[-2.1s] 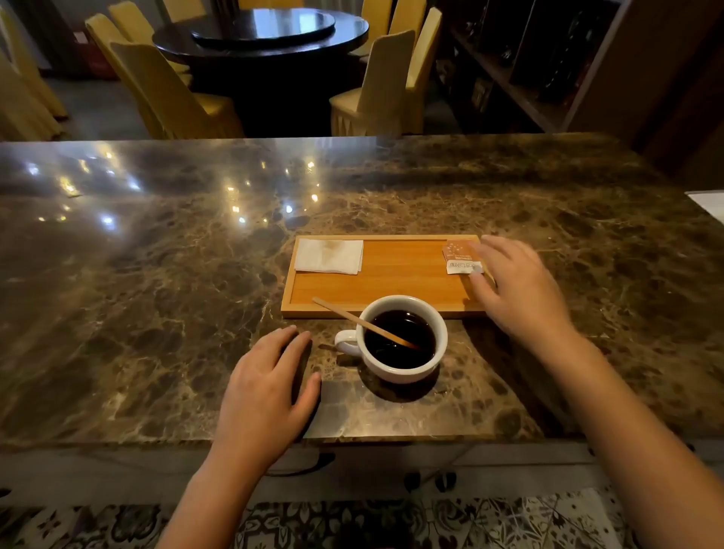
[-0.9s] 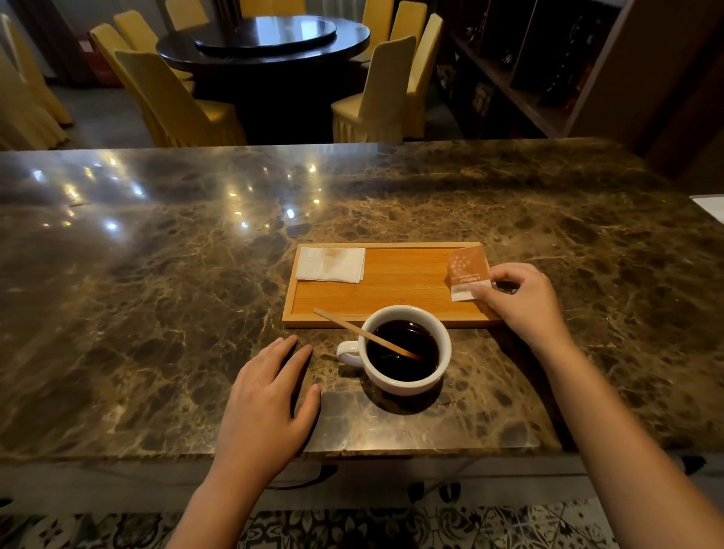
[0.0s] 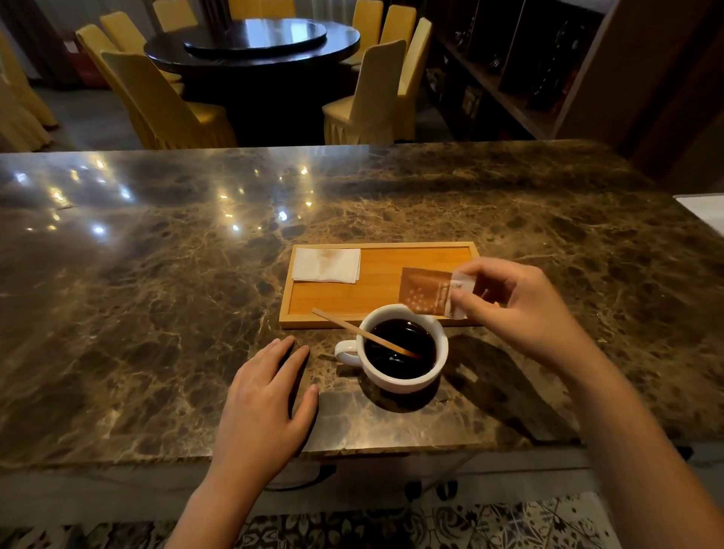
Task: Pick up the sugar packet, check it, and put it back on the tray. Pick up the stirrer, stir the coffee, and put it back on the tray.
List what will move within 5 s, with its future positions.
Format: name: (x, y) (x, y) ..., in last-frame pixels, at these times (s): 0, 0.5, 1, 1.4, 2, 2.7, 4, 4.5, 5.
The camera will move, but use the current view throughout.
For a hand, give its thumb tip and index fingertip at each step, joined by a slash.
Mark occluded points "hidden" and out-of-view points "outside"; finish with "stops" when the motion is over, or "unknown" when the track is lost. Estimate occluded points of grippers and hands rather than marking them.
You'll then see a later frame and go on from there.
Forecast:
orange and white sugar packet: (436, 292) (428, 295) (467, 264) (465, 255) (457, 271) (455, 263) stops
wooden stirrer: (364, 333) (364, 333) (364, 333) (364, 333) (364, 333) (364, 333) (408, 310) (438, 334) (451, 330)
right hand: (449, 292)/(442, 284) (447, 295)/(440, 289) (475, 275)/(469, 274) (475, 270)/(479, 265) (474, 272)/(480, 264) (450, 285)/(444, 262) (383, 279)/(385, 288) (446, 325)/(435, 320) (454, 328)/(445, 327)

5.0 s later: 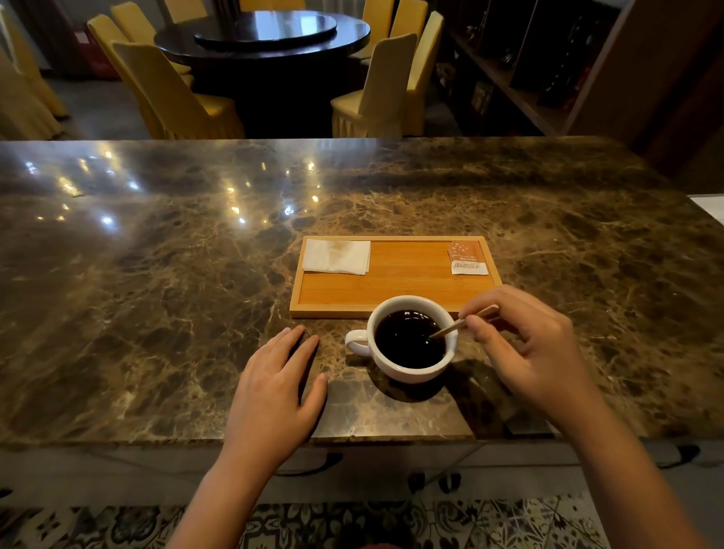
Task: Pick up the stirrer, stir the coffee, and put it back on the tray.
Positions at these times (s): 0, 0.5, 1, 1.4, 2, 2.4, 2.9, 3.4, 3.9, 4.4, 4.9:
wooden stirrer: (462, 323) (448, 319) (444, 337) (465, 319) (440, 316) (463, 329) (467, 307) (451, 232) (337, 249) (331, 271) (354, 271)
right hand: (466, 319)/(457, 319) (452, 314)/(445, 312) (452, 325)/(443, 323) (470, 314)/(461, 313) (454, 308)/(443, 303) (461, 318)/(450, 319) (489, 284)/(483, 279) (467, 201)/(461, 191) (343, 244)/(342, 241) (334, 298)/(334, 287) (407, 265)/(405, 252)

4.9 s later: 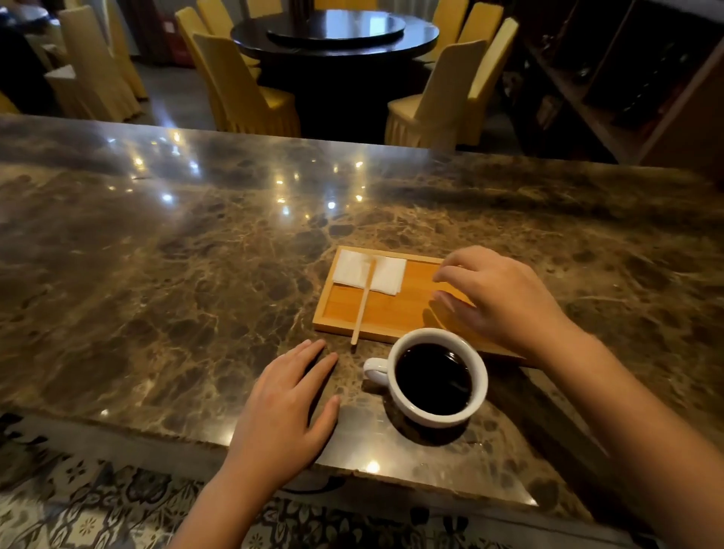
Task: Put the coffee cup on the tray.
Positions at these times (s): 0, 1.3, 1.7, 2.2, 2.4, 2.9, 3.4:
white coffee cup: (436, 378) (433, 377) (432, 379) (448, 353) (452, 307) (451, 270) (452, 269)
left hand: (340, 395)/(334, 351) (379, 363)/(384, 378) (377, 360)/(379, 388) (385, 332)/(388, 368) (388, 285)/(391, 318) (400, 253)/(405, 273) (406, 256)/(409, 272)
right hand: (439, 295)/(438, 281) (505, 432)/(523, 397) (507, 430)/(523, 397) stops

